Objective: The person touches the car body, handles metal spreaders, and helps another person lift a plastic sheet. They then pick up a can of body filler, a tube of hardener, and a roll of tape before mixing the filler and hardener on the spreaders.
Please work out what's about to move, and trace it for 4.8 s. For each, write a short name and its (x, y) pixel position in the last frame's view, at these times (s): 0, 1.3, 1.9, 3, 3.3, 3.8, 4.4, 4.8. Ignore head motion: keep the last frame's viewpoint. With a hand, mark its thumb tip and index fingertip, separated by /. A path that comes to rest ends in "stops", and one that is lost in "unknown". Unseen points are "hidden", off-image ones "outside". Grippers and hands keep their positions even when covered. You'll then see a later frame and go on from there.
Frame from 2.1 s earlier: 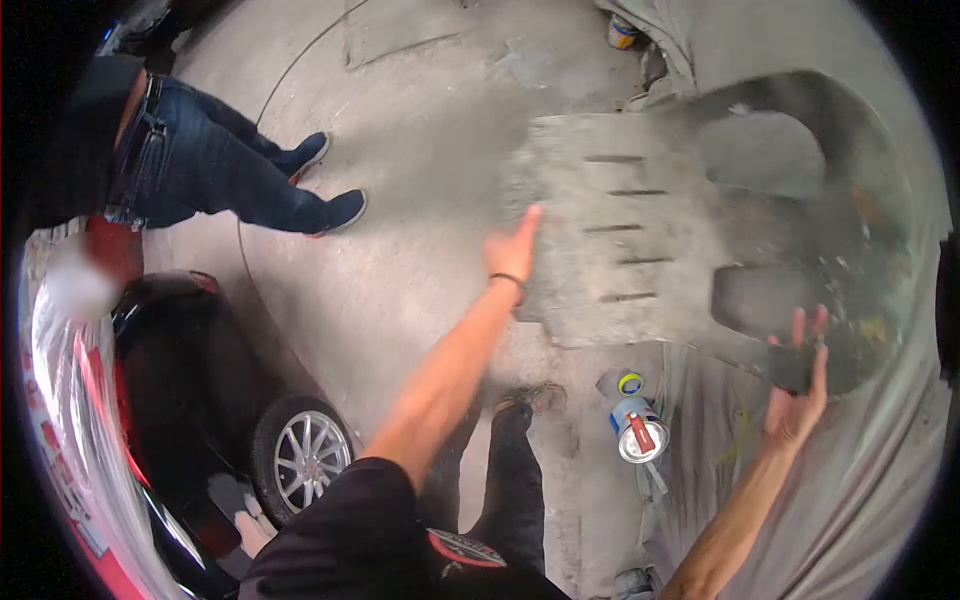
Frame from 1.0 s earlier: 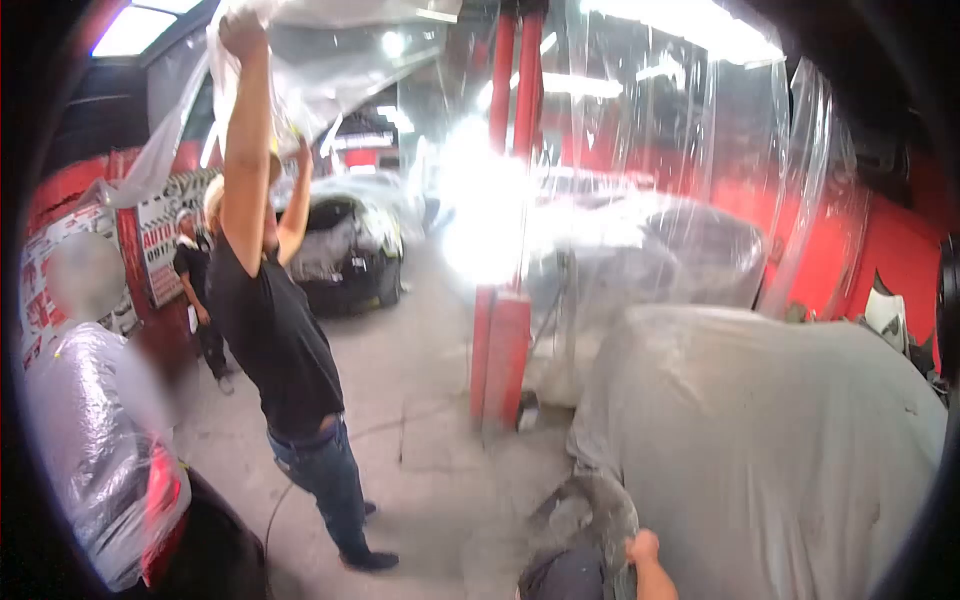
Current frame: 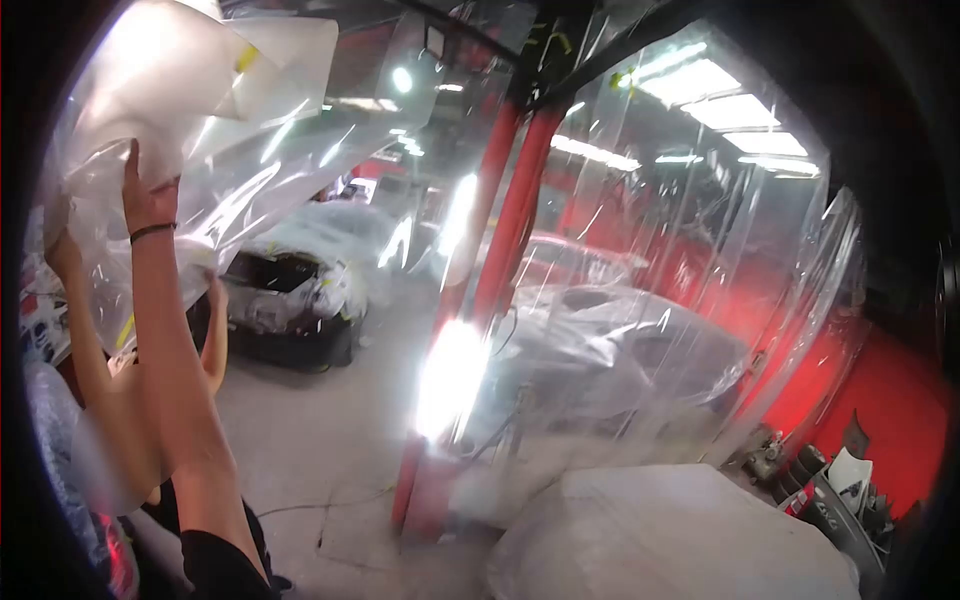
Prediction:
clear plastic sheet: hidden (331, 95) (283, 67) (622, 25) (541, 38) (583, 47) (666, 232) (533, 359)

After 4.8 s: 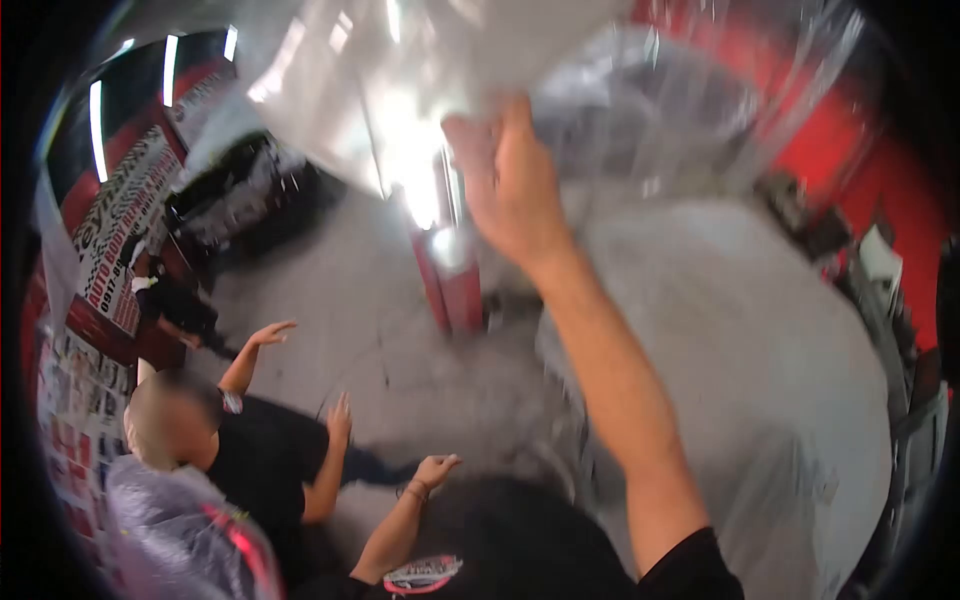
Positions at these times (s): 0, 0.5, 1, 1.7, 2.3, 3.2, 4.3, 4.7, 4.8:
dusty dark plastic chair: (540, 465) (540, 465) (540, 465) (540, 465) (542, 539) (561, 518) stops
round metal can lid: hidden outside outside outside outside outside outside (551, 565) (560, 558)
red hardener tube: hidden outside outside outside outside outside outside (558, 562) (567, 557)
left hand: (448, 449)/(453, 455) (435, 547)/(430, 555) (459, 523)/(451, 522) (502, 578)/(501, 578) (561, 532)/(569, 541) (538, 569)/(534, 568) outside/(587, 599) (562, 566)/(564, 560) (571, 560)/(571, 553)
right hand: (452, 134)/(481, 107) (536, 555)/(547, 546) outside outside outside outside outside (553, 574)/(550, 579) (561, 571)/(560, 575)

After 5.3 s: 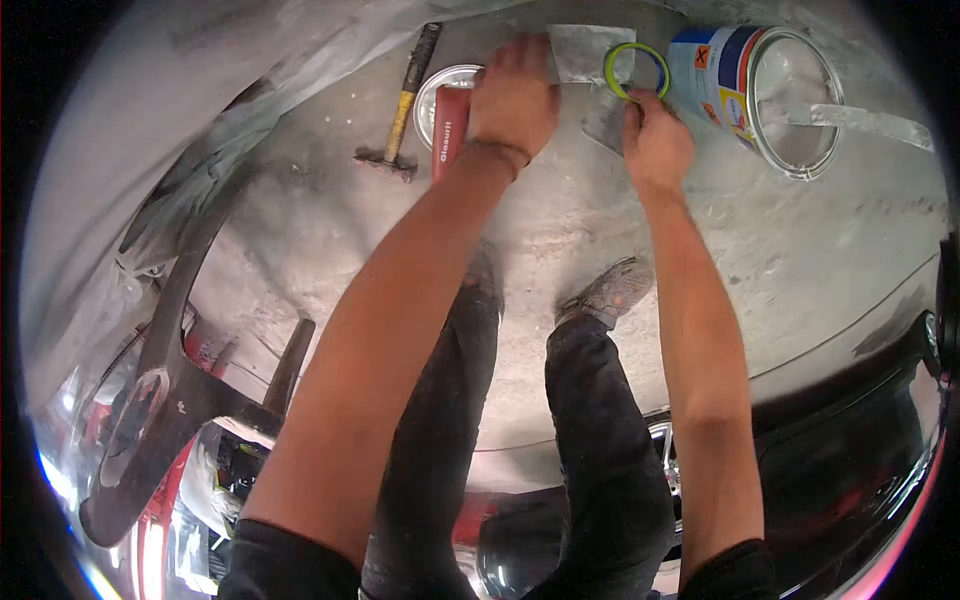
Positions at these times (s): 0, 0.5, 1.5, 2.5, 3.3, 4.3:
yellow-green tape roll: (636, 70) (673, 216) outside hidden hidden hidden
flat metal spreader: (591, 52) (623, 95) (610, 327) hidden hidden hidden
flat metal spreader: (607, 124) (607, 124) (678, 396) hidden hidden hidden
left hand: (563, 91)/(533, 37) (618, 147)/(638, 95) (631, 352)/(603, 323) unknown
right hand: (630, 112)/(633, 103) (658, 249)/(662, 232) (698, 406)/(701, 397) unknown

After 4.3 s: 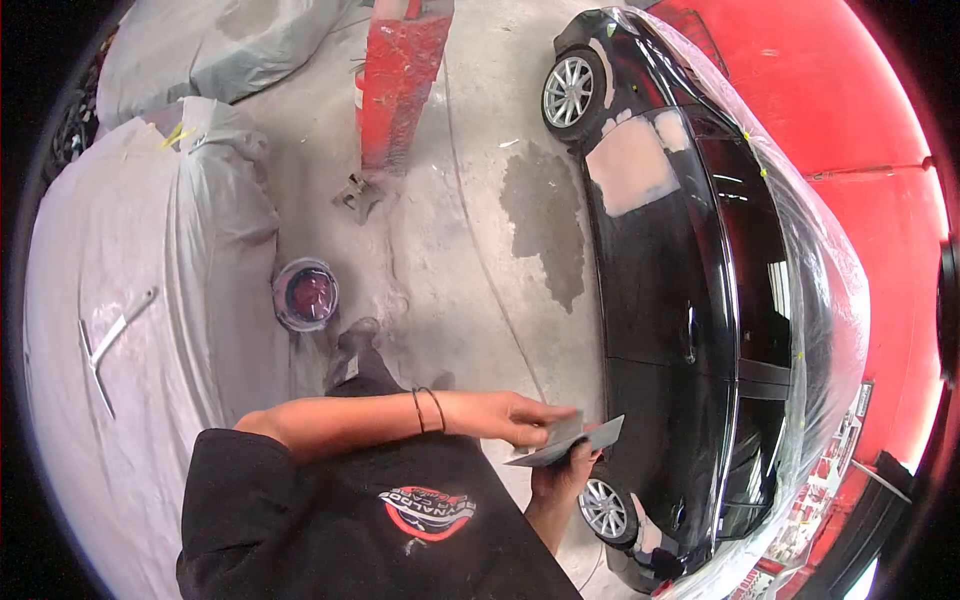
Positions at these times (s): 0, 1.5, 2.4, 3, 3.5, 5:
flat metal spreader: (558, 432) (472, 394) (484, 378) (493, 367) (453, 412) outside
flat metal spreader: (578, 442) (488, 427) (487, 410) (555, 422) (490, 425) outside
left hand: (547, 433)/(563, 419) (462, 419)/(507, 395) (475, 396)/(481, 381) (486, 393)/(522, 376) (445, 434)/(488, 415) outside
right hand: (586, 446)/(579, 423) (485, 409)/(493, 407) (488, 400)/(500, 386) (569, 416)/(577, 410) (476, 415)/(489, 417) outside

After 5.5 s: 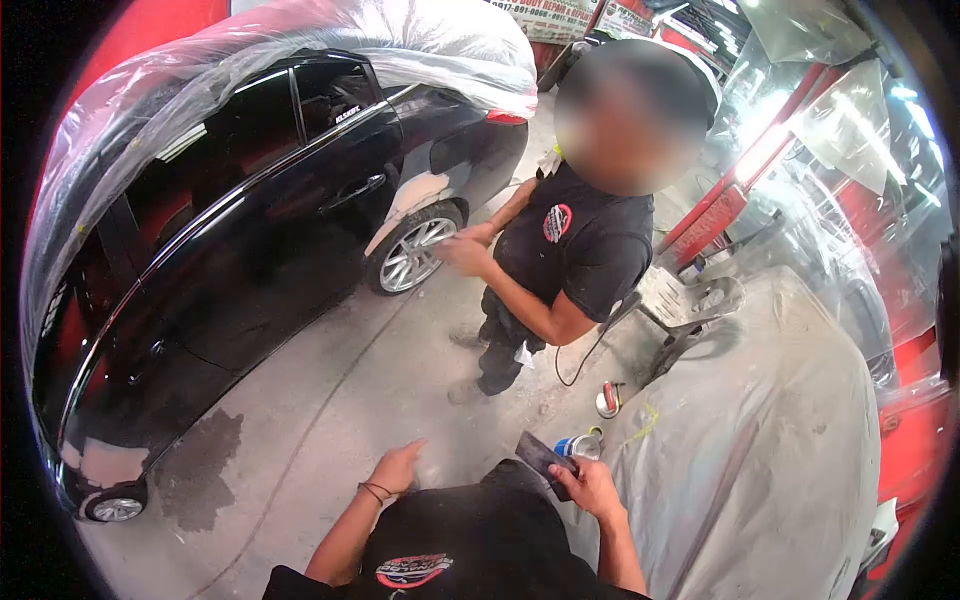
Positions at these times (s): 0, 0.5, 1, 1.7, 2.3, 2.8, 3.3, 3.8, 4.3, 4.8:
flat metal spreader: (483, 548) (519, 509) (550, 471) (510, 501) (482, 520) (470, 591) (540, 534) (505, 541) (504, 548) (545, 524)
flat metal spreader: (546, 463) (572, 391) (565, 435) (537, 472) (495, 360) (527, 460) (531, 472) (533, 524) (511, 512) (530, 507)
left hand: (422, 465)/(424, 449) (500, 501)/(494, 494) (578, 476)/(574, 487) (513, 577)/(504, 574) (497, 527)/(495, 521) (480, 599)/(470, 589) (549, 539)/(518, 523) (542, 548)/(496, 530) (499, 545)/(471, 532) (528, 521)/(508, 511)
right hand: (553, 471)/(567, 476) (582, 404)/(577, 402) (585, 444)/(570, 432) (552, 478)/(547, 458) (504, 359)/(500, 354) (526, 457)/(512, 444) (523, 484)/(506, 467) (524, 543)/(516, 524) (502, 518)/(492, 504) (525, 524)/(520, 515)

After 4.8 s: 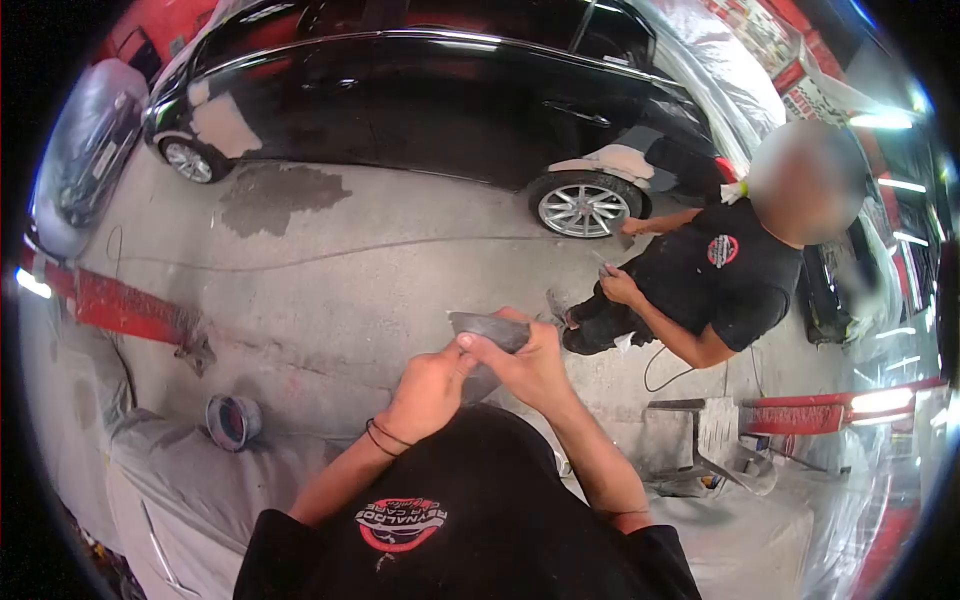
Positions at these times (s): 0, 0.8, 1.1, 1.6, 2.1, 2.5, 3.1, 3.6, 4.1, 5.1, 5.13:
flat metal spreader: (477, 381) (425, 394) (449, 394) (477, 380) (469, 390) (472, 371) (489, 330) (495, 313) (487, 315) hidden hidden
flat metal spreader: (489, 331) (485, 380) (519, 374) (533, 358) (547, 335) (523, 367) (548, 341) (493, 289) (491, 288) (478, 265) (476, 263)
left hand: (471, 356)/(467, 339) (425, 398)/(428, 373) (445, 396)/(454, 378) (491, 403)/(487, 359) (472, 402)/(473, 388) (474, 363)/(473, 353) (462, 392)/(448, 396) (462, 339)/(459, 346) (483, 281)/(496, 279) (464, 253)/(478, 249) (461, 252)/(477, 248)
right hand: (471, 337)/(475, 333) (476, 370)/(467, 357) (523, 356)/(513, 346) (517, 348)/(518, 344) (548, 330)/(544, 316) (511, 369)/(509, 367) (555, 347)/(565, 373) (501, 296)/(499, 304) (491, 301)/(486, 303) (477, 283)/(477, 274) (474, 282)/(475, 273)

